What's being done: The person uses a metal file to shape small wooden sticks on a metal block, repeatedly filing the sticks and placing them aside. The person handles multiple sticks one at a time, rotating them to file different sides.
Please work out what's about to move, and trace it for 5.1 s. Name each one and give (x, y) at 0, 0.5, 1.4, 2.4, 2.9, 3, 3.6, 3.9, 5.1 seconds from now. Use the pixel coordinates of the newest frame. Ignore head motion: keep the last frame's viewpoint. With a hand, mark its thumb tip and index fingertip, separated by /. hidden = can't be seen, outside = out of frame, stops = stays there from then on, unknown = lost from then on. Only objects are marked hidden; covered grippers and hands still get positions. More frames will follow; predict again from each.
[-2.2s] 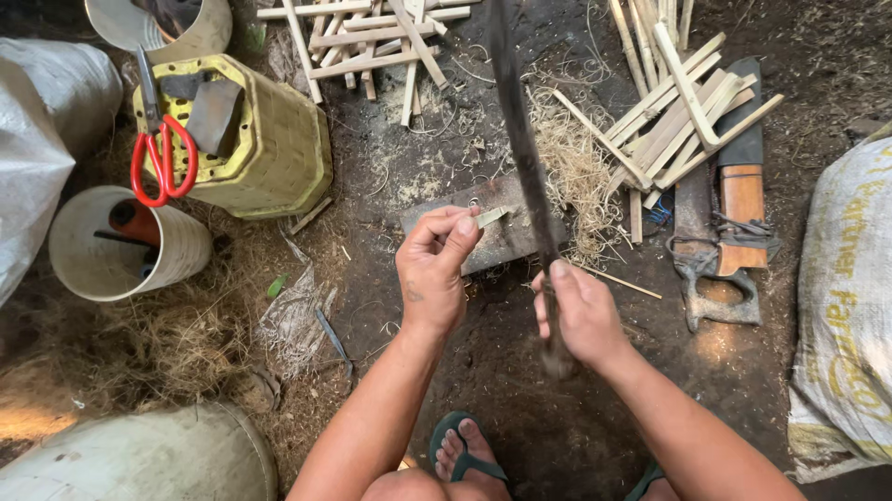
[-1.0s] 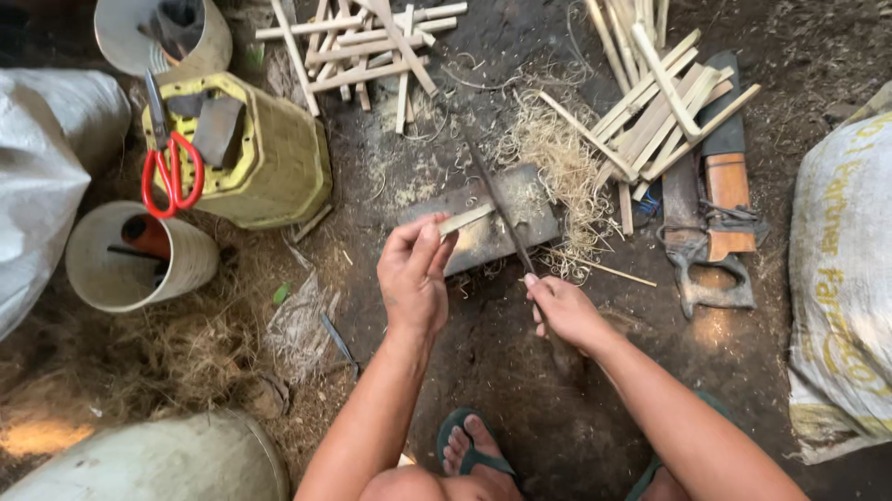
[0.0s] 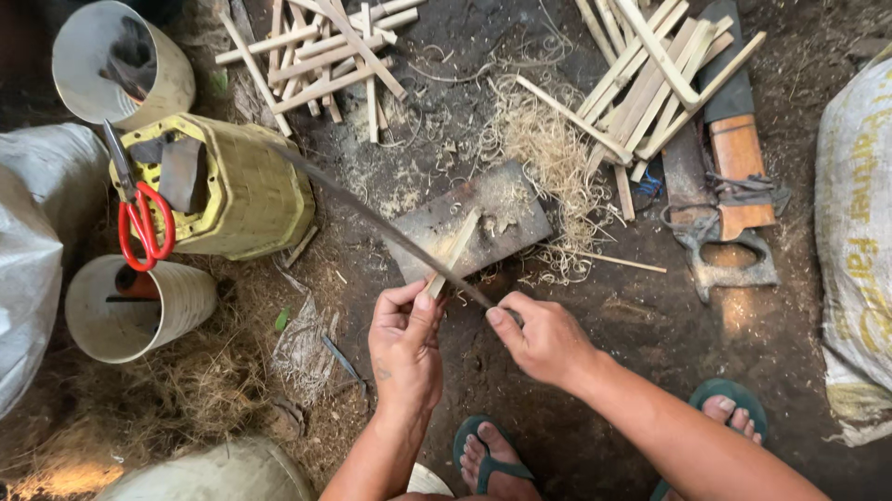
long dark machete blade: (411, 246) (445, 239) (481, 242) (473, 232) (445, 244) (453, 252) (485, 237) (476, 245) (423, 260)
pale wooden stick: (454, 252) (445, 247) (447, 274) (443, 258) (441, 242) (441, 253) (451, 264) (459, 249) (458, 246)
left hand: (419, 296)/(419, 286) (417, 299)/(417, 287) (414, 299)/(417, 296) (403, 291)/(412, 275) (400, 291)/(411, 277) (394, 290)/(406, 276) (422, 297)/(416, 278) (440, 291)/(429, 281) (438, 294)/(428, 289)
right hand: (492, 312)/(500, 313) (506, 299)/(518, 309) (528, 301)/(540, 313) (512, 290)/(523, 305) (511, 302)/(522, 315) (512, 299)/(520, 307) (527, 294)/(544, 320) (520, 307)/(526, 333) (505, 331)/(516, 339)

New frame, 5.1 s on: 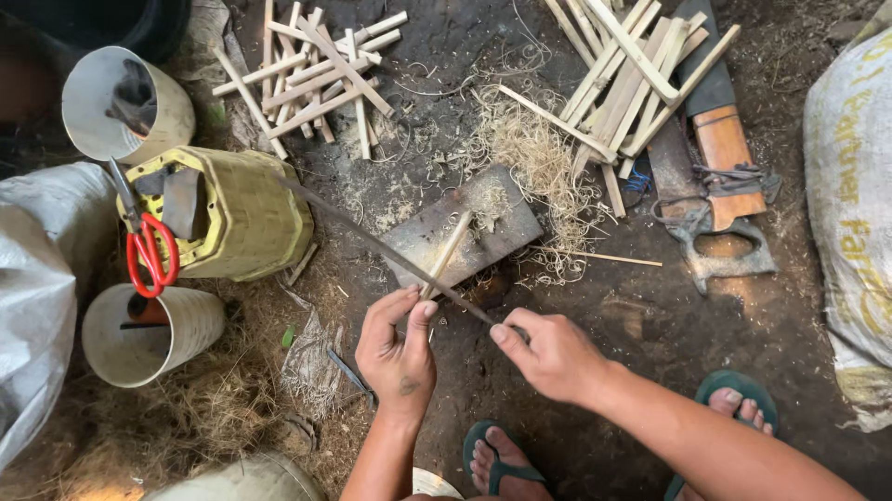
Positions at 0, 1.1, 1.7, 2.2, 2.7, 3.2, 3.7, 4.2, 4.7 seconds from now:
long dark machete blade: (415, 270) (468, 237) (450, 263) (410, 281) (483, 235) (475, 239) (478, 235) (476, 249) (473, 248)
pale wooden stick: (446, 255) (435, 258) (439, 256) (444, 256) (441, 266) (437, 265) (440, 261) (450, 272) (449, 263)
right hand: (500, 336)/(513, 344) (515, 287)/(530, 313) (515, 315)/(523, 323) (510, 334)/(520, 335) (527, 295)/(545, 320) (522, 294)/(534, 315) (521, 288)/(540, 317) (522, 299)/(535, 319) (528, 301)/(543, 321)

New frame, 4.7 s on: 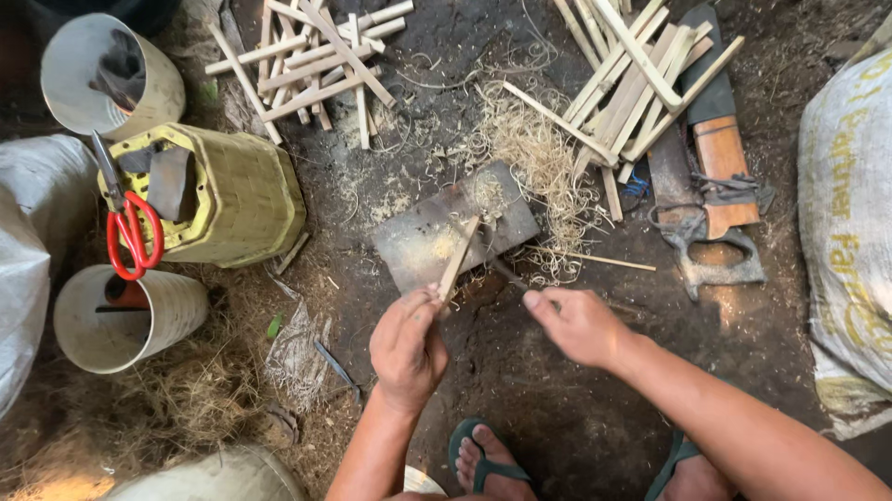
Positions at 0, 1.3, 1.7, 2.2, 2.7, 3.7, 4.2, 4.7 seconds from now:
long dark machete blade: (477, 248) (481, 241) (511, 243) (499, 252) (508, 240) (481, 234) (485, 250) (485, 247)
pale wooden stick: (457, 260) (449, 262) (443, 257) (434, 265) (459, 257) (446, 254) stops
left hand: (432, 310)/(437, 306) (424, 306)/(418, 304) (404, 293)/(398, 284) (404, 293)/(388, 266) (428, 300)/(422, 282) (423, 302)/(412, 288) stops
right hand: (530, 302)/(543, 323) (532, 303)/(548, 326) (542, 300)/(556, 315) (535, 313)/(545, 343) (539, 294)/(551, 325) (530, 297)/(544, 322) (529, 309)/(545, 332) (528, 308)/(540, 324)

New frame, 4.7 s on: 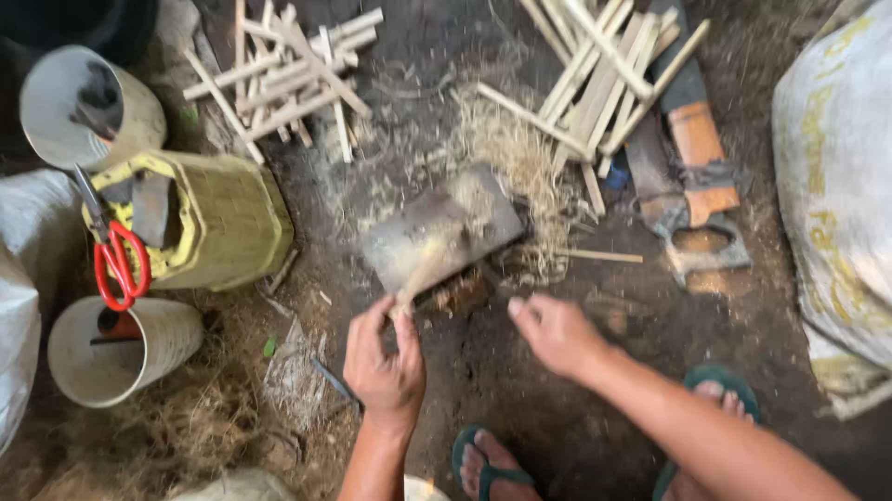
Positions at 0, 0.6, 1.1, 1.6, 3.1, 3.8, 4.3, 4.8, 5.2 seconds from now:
long dark machete blade: (470, 252) (400, 292) (436, 264) (491, 235) (471, 242) (450, 217) (448, 214) (467, 217) (444, 229)
pale wooden stick: (425, 269) (433, 258) (430, 260) (429, 259) (426, 271) (422, 271) (419, 271) (380, 278) (442, 250)
left hand: (408, 307)/(393, 298) (407, 305)/(393, 298) (398, 302)/(387, 300) (381, 300)/(380, 324) (410, 281)/(400, 303) (409, 274)/(399, 287) (412, 272)/(403, 286) (303, 308)/(322, 325) (372, 317)/(397, 327)
right hand: (516, 309)/(530, 324) (488, 351)/(500, 353) (504, 314)/(515, 322) (523, 286)/(539, 306) (503, 277)/(515, 285) (493, 264)/(503, 291) (493, 260)/(500, 289) (504, 252)/(535, 266) (502, 257)/(505, 250)

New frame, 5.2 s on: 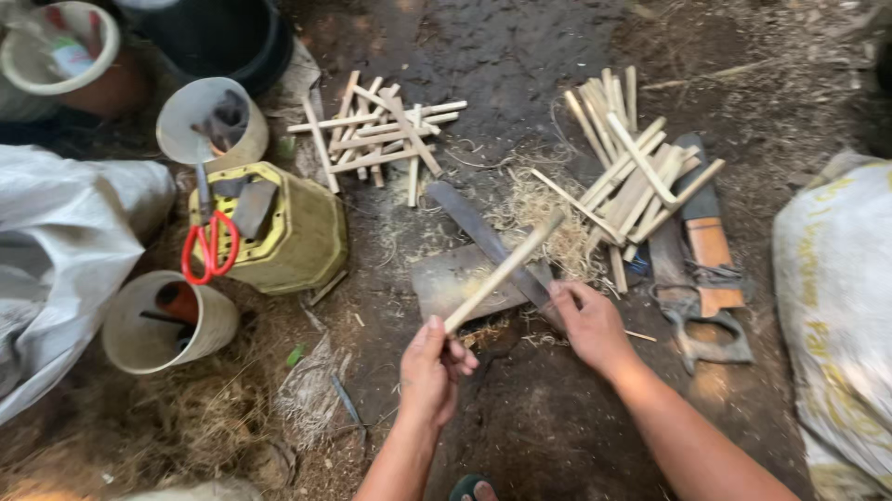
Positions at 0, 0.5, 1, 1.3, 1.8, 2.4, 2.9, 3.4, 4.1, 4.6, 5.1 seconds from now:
long dark machete blade: (505, 257) (510, 264) (508, 262) (514, 253) (476, 255) (461, 284) (503, 280) (505, 268) (446, 289) (486, 282) (521, 281)
pale wooden stick: (502, 273) (509, 351) (473, 274) (478, 275) (481, 287) (489, 288) (484, 293) (483, 288) (492, 289) (491, 293) (490, 298)
left hand: (431, 318)/(450, 332) (488, 310)/(491, 290) (456, 272)/(440, 252) (452, 279)/(449, 262) (441, 304)/(449, 308) (446, 315)/(451, 318) (441, 318)/(448, 323) (445, 319)/(451, 324) (462, 321)/(463, 322) stops
right hand: (552, 286)/(551, 286) (491, 349)/(491, 360) (552, 334)/(579, 300) (557, 325)/(564, 298) (520, 339)/(522, 345) (519, 336)/(521, 353) (531, 324)/(538, 355) (533, 322)/(544, 353) (513, 350)/(519, 372) (532, 332)/(541, 356) (545, 315)/(554, 337)

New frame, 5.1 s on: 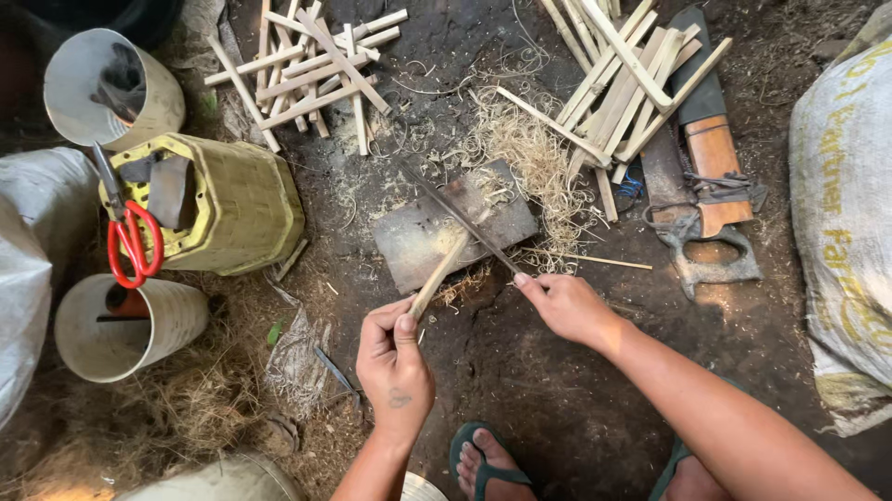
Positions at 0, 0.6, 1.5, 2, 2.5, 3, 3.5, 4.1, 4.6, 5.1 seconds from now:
long dark machete blade: (481, 238) (441, 265) (471, 241) (387, 273) (408, 267) (406, 270) (460, 242) (413, 262) (424, 263) (428, 268)
pale wooden stick: (439, 276) (438, 276) (431, 266) (438, 261) (439, 256) (437, 253) (432, 264) (438, 244) stops
left hand: (402, 311)/(410, 308) (399, 309)/(406, 311) (390, 310)/(395, 312) (400, 304)/(403, 294) (398, 305)/(402, 296) (394, 302)/(401, 297) stops
right hand: (510, 276)/(526, 293) (492, 312)/(507, 343) (511, 290)/(529, 317) (473, 345)/(483, 358) (483, 321)/(496, 335) (477, 328)/(489, 348) (505, 288)/(519, 307) (485, 326)/(495, 345) (486, 311)/(495, 338) (485, 305)/(509, 332)

